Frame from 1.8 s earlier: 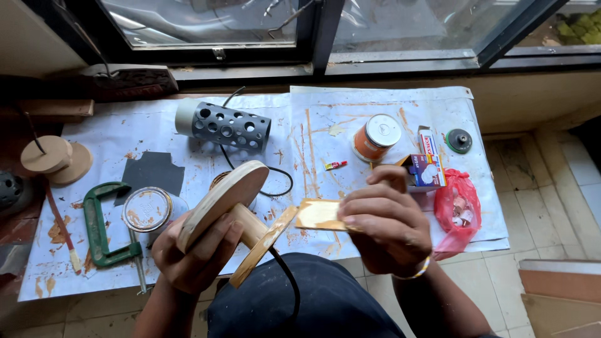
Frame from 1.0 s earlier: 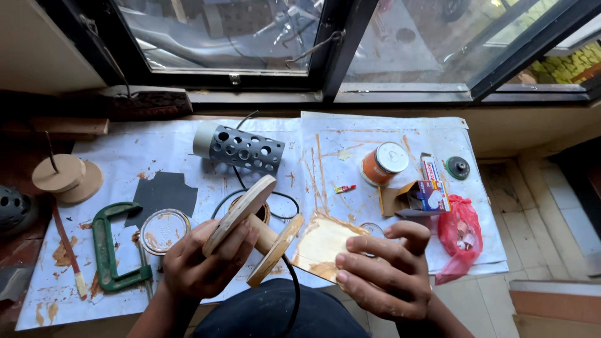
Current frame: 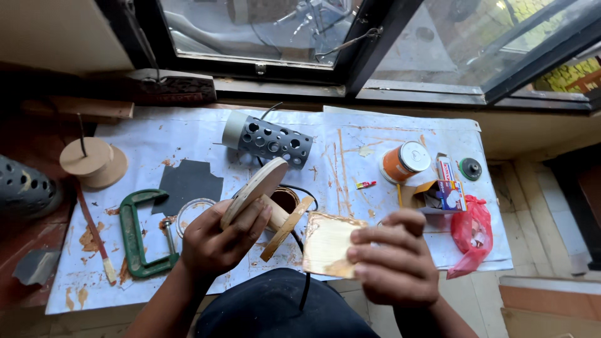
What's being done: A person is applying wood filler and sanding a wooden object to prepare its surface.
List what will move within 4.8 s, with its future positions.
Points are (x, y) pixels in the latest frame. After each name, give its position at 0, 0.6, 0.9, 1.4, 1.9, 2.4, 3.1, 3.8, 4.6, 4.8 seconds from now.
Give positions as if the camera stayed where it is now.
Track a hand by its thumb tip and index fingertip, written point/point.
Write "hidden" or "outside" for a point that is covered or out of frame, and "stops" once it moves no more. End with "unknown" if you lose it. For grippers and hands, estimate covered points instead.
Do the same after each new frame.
wooden spool-shaped lamp base with black cable: (270, 209) (294, 203) (305, 192) (316, 188) (318, 189) (318, 196) (320, 199) (295, 191) (286, 191) (278, 188)
flat square putty scraper: (334, 245) (362, 182) (365, 190) (374, 184) (398, 207) (377, 220) (388, 176) (392, 186) (351, 205) (361, 179)
left hand: (256, 224)/(268, 210) (279, 209)/(293, 206) (295, 204)/(303, 191) (304, 202)/(312, 188) (306, 199)/(315, 187) (305, 201)/(315, 197) (305, 200)/(314, 200) (305, 201)/(298, 193) (287, 200)/(284, 191) (275, 201)/(273, 192)
right hand: (370, 276)/(360, 273) (375, 190)/(385, 198) (378, 202)/(382, 205) (383, 196)/(394, 201) (400, 211)/(433, 211) (395, 220)/(393, 219) (390, 192)/(395, 179) (405, 191)/(401, 184) (362, 206)/(362, 210) (369, 187)/(370, 181)

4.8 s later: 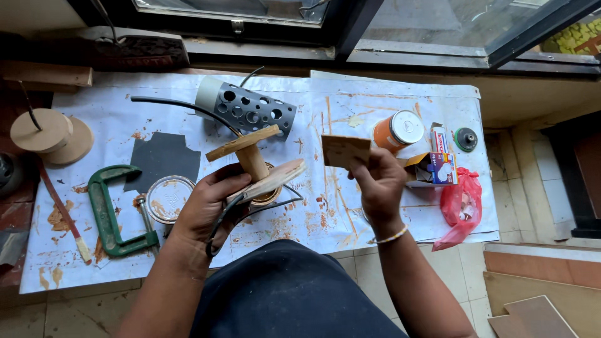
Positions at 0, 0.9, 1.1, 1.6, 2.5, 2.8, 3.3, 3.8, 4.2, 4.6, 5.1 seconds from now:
wooden spool-shaped lamp base with black cable: (254, 164) (234, 188) (220, 184) (167, 210) (179, 196) (184, 176) (182, 169) (165, 161) (167, 147) (187, 151) (225, 158)
flat square putty scraper: (346, 153) (296, 159) (281, 168) hidden hidden hidden hidden hidden (281, 167) (327, 156) (291, 207)
left hand: (249, 179)/(249, 168) (216, 187)/(206, 175) (194, 177)/(191, 172) (132, 219)/(149, 197) (140, 220)/(163, 196) (150, 215)/(182, 178) (147, 224)/(179, 169) (112, 207)/(143, 152) (128, 209)/(147, 136) (173, 207)/(171, 150) (217, 220)/(172, 149)
right hand: (354, 161)/(355, 156) (304, 166)/(304, 159) (291, 171)/(289, 161) (267, 178)/(267, 181) (266, 187)/(266, 186) (264, 189)/(264, 188) (256, 189)/(257, 187) (271, 184)/(274, 182) (294, 176)/(297, 171) (328, 176)/(336, 168) (295, 210)/(312, 204)

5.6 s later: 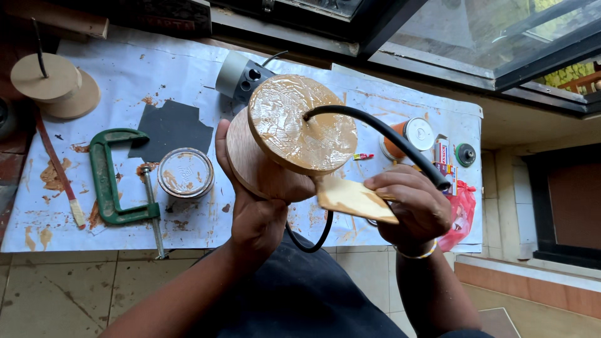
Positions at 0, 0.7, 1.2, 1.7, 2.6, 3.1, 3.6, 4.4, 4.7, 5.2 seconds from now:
wooden spool-shaped lamp base with black cable: (289, 138) (287, 140) (287, 144) (285, 146) (288, 144) (306, 141) (306, 152) (309, 148) (302, 147) (288, 144)
flat square putty scraper: (355, 201) (341, 201) (338, 198) (361, 189) (332, 201) (342, 199) (351, 208) (362, 202) (353, 199) (355, 189)
left hand: (278, 204)/(222, 125) (290, 207)/(218, 142) (273, 209)/(211, 141) (260, 208)/(209, 140) (221, 162)/(265, 121) (242, 139)/(312, 114) (256, 139)/(309, 126) (246, 142)/(299, 119) (237, 148)/(283, 121) (223, 147)/(271, 123)
right hand: (362, 212)/(375, 196) (367, 194)/(377, 196) (375, 203)/(374, 195) (397, 187)/(397, 190) (364, 203)/(361, 204) (373, 199)/(374, 200) (370, 206)/(378, 205) (388, 201)/(384, 201) (376, 198)/(368, 197) (386, 188)/(380, 185)

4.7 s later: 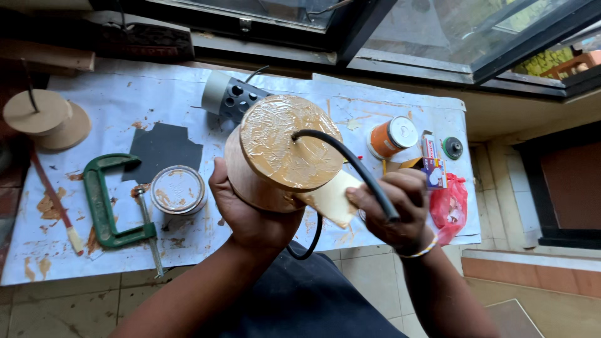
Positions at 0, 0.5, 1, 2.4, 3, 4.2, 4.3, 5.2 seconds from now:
wooden spool-shaped lamp base with black cable: (284, 153) (269, 151) (267, 146) (262, 150) (263, 150) (262, 150) (261, 151) (268, 150)
flat square putty scraper: (334, 196) (335, 187) (314, 192) (312, 194) (329, 188) (335, 190) (346, 190) (325, 188)
left hand: (220, 159)/(264, 130) (206, 159)/(252, 133) (203, 150)/(248, 126) (207, 173)/(230, 137) (209, 170)/(239, 143) (208, 175)/(219, 123) (215, 172)/(235, 135) (213, 155)/(247, 137)
right hand: (356, 193)/(348, 192) (364, 183)/(358, 180) (342, 184)/(332, 186) (340, 190)/(328, 189) (339, 182)/(340, 180) (344, 189)/(343, 184) (352, 189)/(352, 184) (355, 181)/(338, 185)

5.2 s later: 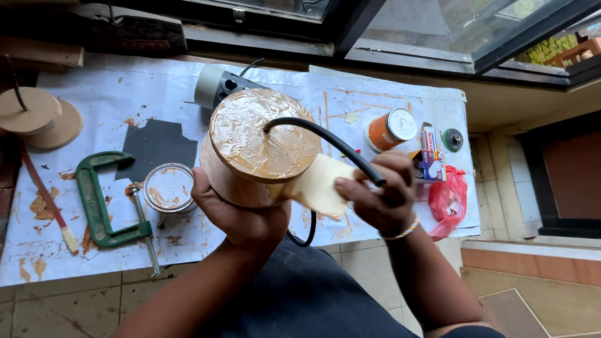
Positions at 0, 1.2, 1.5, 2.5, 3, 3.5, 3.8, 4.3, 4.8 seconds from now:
wooden spool-shaped lamp base with black cable: (259, 147) (274, 151) (283, 153) (241, 228) (165, 248) (142, 204) (150, 193) (133, 189) (135, 186)
flat square putty scraper: (319, 186) (314, 196) (321, 199) (310, 159) hidden hidden hidden hidden hidden
left hand: (199, 155)/(238, 134) (212, 158)/(251, 132) (222, 164)/(255, 134) (220, 252)/(248, 191) (128, 261)/(152, 219) (82, 219)/(122, 177) (89, 201)/(133, 168) (73, 197)/(117, 167) (78, 192)/(115, 165)
right hand: (350, 178)/(332, 183) (339, 177)/(323, 187) (336, 185)/(331, 190) (325, 166)/(322, 161) (272, 170)/(281, 171) (277, 179)/(276, 181) (271, 176)/(270, 179) (275, 181)/(273, 183) (271, 182)/(268, 186)

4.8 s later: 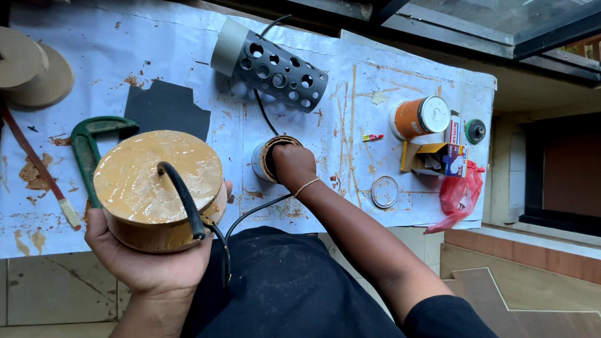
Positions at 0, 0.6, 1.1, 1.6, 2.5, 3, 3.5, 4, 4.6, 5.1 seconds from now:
wooden spool-shaped lamp base with black cable: (161, 191) (202, 162) (208, 151) (210, 152) (256, 146) (264, 146) (276, 149) (285, 142) (296, 140) (298, 138)
flat square putty scraper: hidden hidden hidden (294, 156) (318, 154) (311, 173) (328, 178) (353, 163) (342, 179) (329, 190)
left hand: (99, 208)/(133, 159) (146, 165)/(194, 128) (152, 153)/(190, 122) (157, 156)/(200, 120) (208, 147)/(247, 134) (213, 156)/(251, 132) (209, 145)/(242, 117) (233, 146)/(269, 122) (229, 147)/(257, 115) (238, 153)/(250, 109)
right hand: (287, 162)/(284, 167) (278, 163)/(280, 166) (288, 169)/(289, 171) (311, 150)/(304, 147) (334, 150)/(329, 146) (330, 168)/(326, 166) (345, 164)/(341, 157) (379, 164)/(378, 156) (351, 187)/(352, 189) (349, 201)/(340, 200)

